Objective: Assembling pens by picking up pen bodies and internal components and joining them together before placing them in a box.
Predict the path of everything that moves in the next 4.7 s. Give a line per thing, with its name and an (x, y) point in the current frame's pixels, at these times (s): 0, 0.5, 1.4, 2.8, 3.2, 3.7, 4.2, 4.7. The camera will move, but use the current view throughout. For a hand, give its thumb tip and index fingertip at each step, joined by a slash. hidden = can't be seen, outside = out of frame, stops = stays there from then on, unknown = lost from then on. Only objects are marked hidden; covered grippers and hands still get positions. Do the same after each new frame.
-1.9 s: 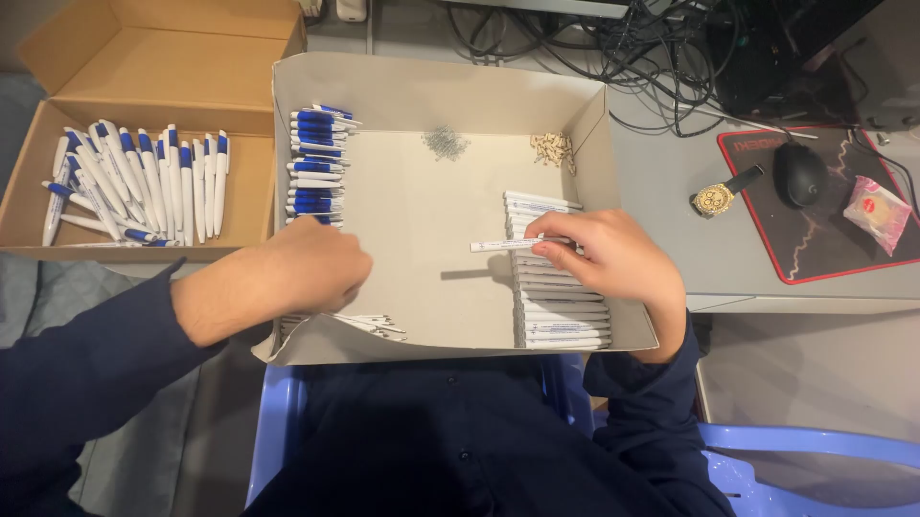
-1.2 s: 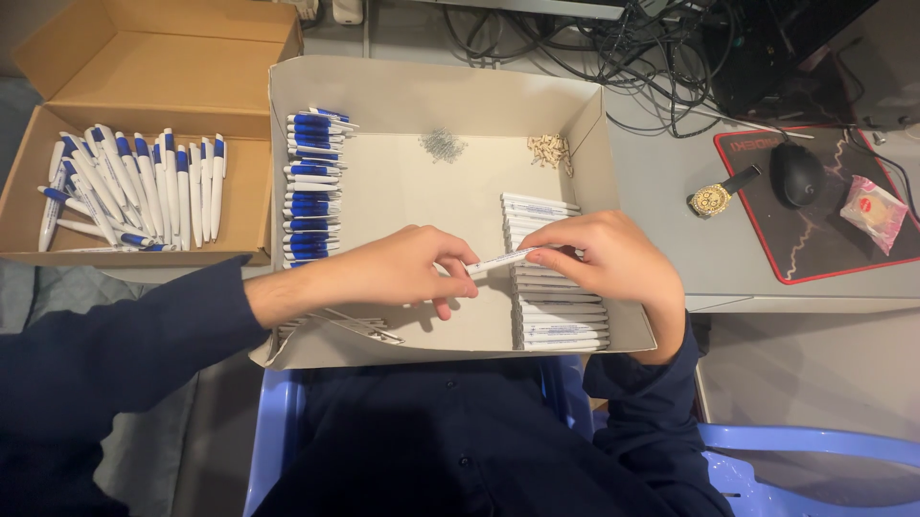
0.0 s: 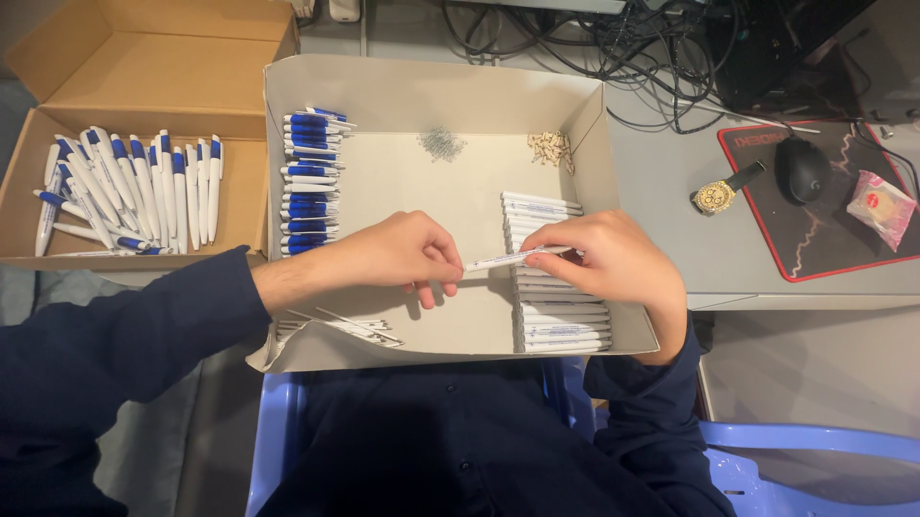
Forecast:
white pen barrel: (513, 258) (516, 257) (529, 232) (546, 281) (553, 304) (557, 311) (554, 310) hidden
left hand: (455, 280)/(457, 286) (419, 177)/(416, 192) (471, 171)/(452, 184) (363, 468)/(370, 477) (173, 158)/(178, 156) (220, 190)/(195, 204) (232, 185)/(204, 208) (231, 187)/(217, 209)
right hand: (532, 253)/(523, 256) (537, 252)/(530, 258) (546, 231)/(538, 230) (562, 281)/(565, 281) (564, 304)/(574, 306) (559, 308)/(591, 307) (546, 309)/(567, 310) (544, 315)/(526, 309)

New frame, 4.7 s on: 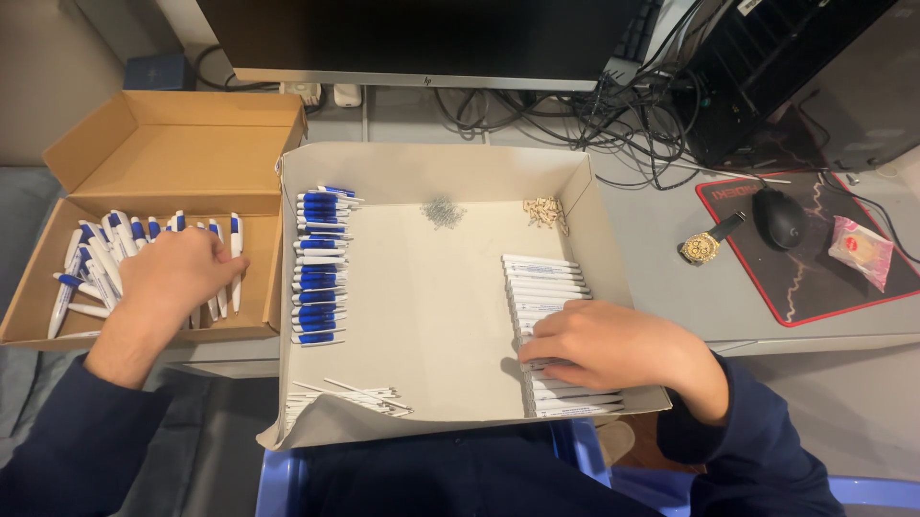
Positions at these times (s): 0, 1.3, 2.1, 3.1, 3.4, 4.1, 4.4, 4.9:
assembled white and blue pen: (220, 269) (290, 216) (438, 309) (455, 317) (460, 321) (466, 322) stops
left hand: (240, 257)/(225, 279) (309, 238)/(309, 236) (448, 317)/(456, 305) (405, 333)/(421, 312) (399, 332)/(414, 315) (409, 330)/(422, 310) stops
right hand: (546, 369)/(528, 363) (562, 372)/(536, 400) (513, 341)/(510, 330) (534, 306)/(534, 334) (535, 305)/(542, 337) (539, 301)/(544, 335) (539, 301)/(547, 334) (538, 302)/(555, 337)

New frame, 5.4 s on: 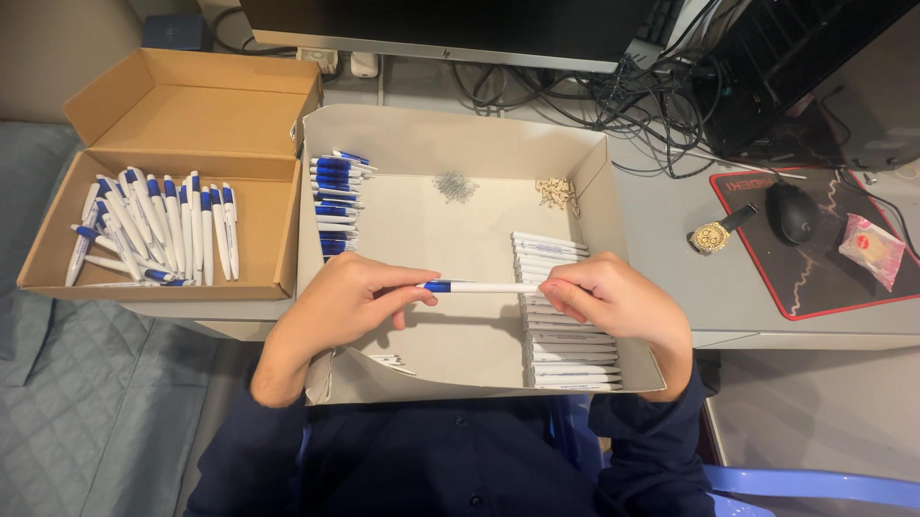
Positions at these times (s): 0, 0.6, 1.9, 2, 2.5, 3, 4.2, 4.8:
assembled white and blue pen: (482, 287) (482, 285) (487, 288) (487, 288) (482, 282) (481, 273) (474, 265) (472, 259)
left hand: (419, 294)/(440, 280) (425, 293)/(446, 284) (421, 290)/(434, 305) (422, 288)/(437, 301) (428, 296)/(437, 279) (427, 286)/(438, 274) (426, 270)/(432, 259) (428, 265)/(433, 255)
right hand: (548, 281)/(565, 313) (545, 274)/(562, 312) (549, 286)/(539, 297) (550, 285)/(540, 297) (546, 274)/(560, 303) (545, 265)/(564, 291) (535, 261)/(540, 284) (537, 257)/(543, 281)

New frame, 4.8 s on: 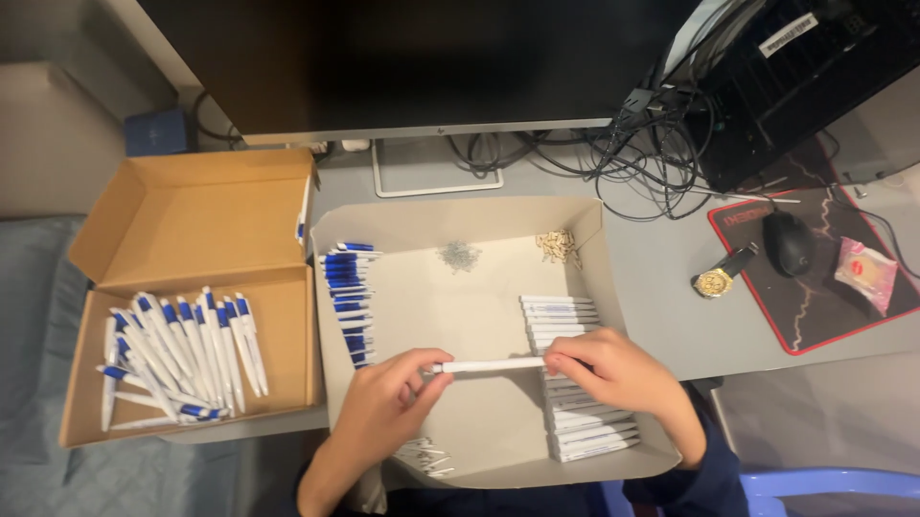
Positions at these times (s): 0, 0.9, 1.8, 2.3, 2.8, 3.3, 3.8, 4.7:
assembled white and blue pen: (489, 366) (493, 373) (493, 367) (497, 368) (495, 379) stops
left hand: (447, 381)/(450, 367) (443, 392)/(450, 368) (442, 386)/(444, 381) (444, 391)/(449, 386) (445, 397)/(454, 376) (448, 396)/(453, 378) (449, 400)/(460, 387) (455, 402)/(466, 387)

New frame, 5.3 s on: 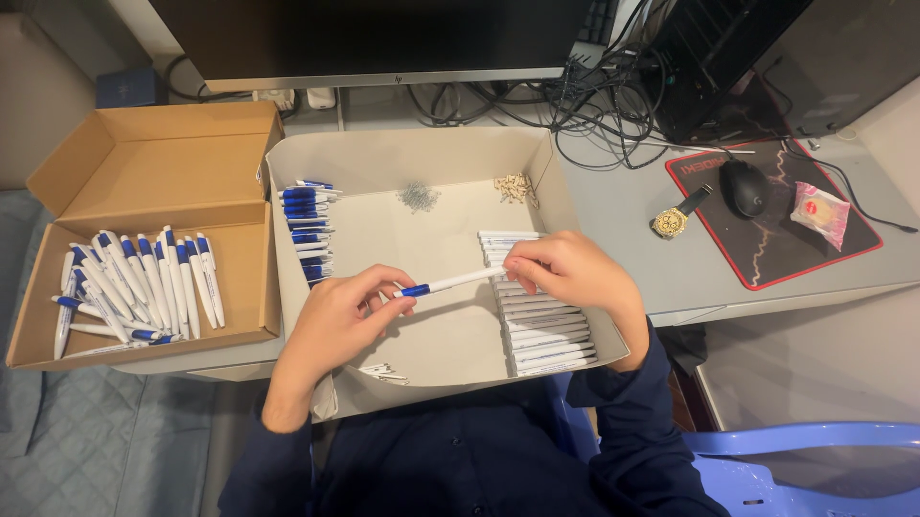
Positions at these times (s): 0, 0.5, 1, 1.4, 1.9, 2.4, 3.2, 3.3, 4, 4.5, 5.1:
left hand: (402, 306)/(411, 292) (405, 315)/(413, 296) (403, 313)/(414, 298) (405, 314)/(416, 306) (404, 308)/(418, 311) (402, 304)/(413, 318) (402, 304)/(415, 304) (405, 314)/(411, 294) (402, 308)/(414, 298) (400, 306)/(416, 307) (397, 302)/(409, 321)
right hand: (512, 261)/(518, 281) (514, 266)/(515, 285) (510, 268)/(523, 290) (512, 270)/(521, 291) (512, 277)/(511, 287) (510, 282)/(510, 286) (514, 274)/(512, 283) (513, 269)/(513, 284) (512, 265)/(518, 286) (515, 276)/(515, 289) (514, 279)/(511, 287)

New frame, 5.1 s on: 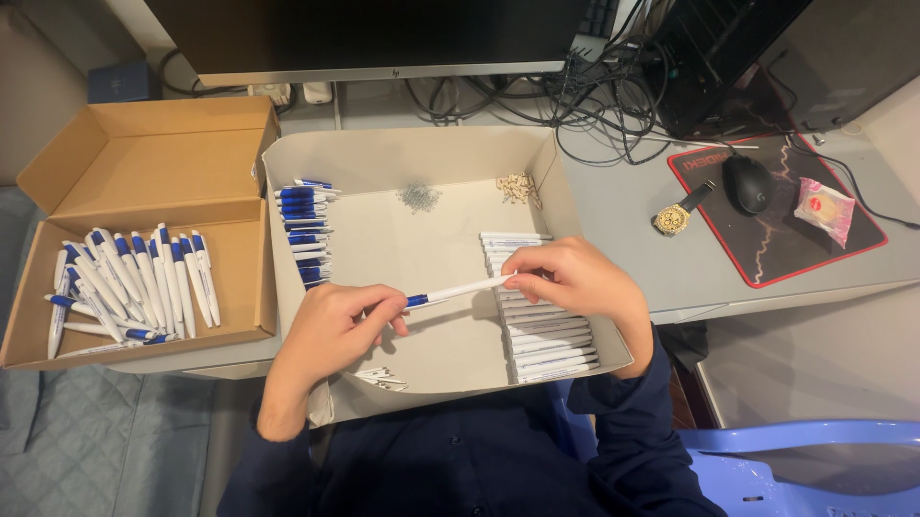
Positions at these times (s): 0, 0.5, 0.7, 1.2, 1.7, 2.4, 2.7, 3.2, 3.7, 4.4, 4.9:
left hand: (395, 301)/(408, 320) (396, 297)/(406, 325) (398, 294)/(403, 328) (405, 313)/(412, 292) (402, 307)/(414, 296) (402, 304)/(415, 303) (401, 303)/(414, 305) (401, 304)/(415, 307) (398, 297)/(406, 324) (402, 306)/(409, 280) (397, 302)/(410, 291)

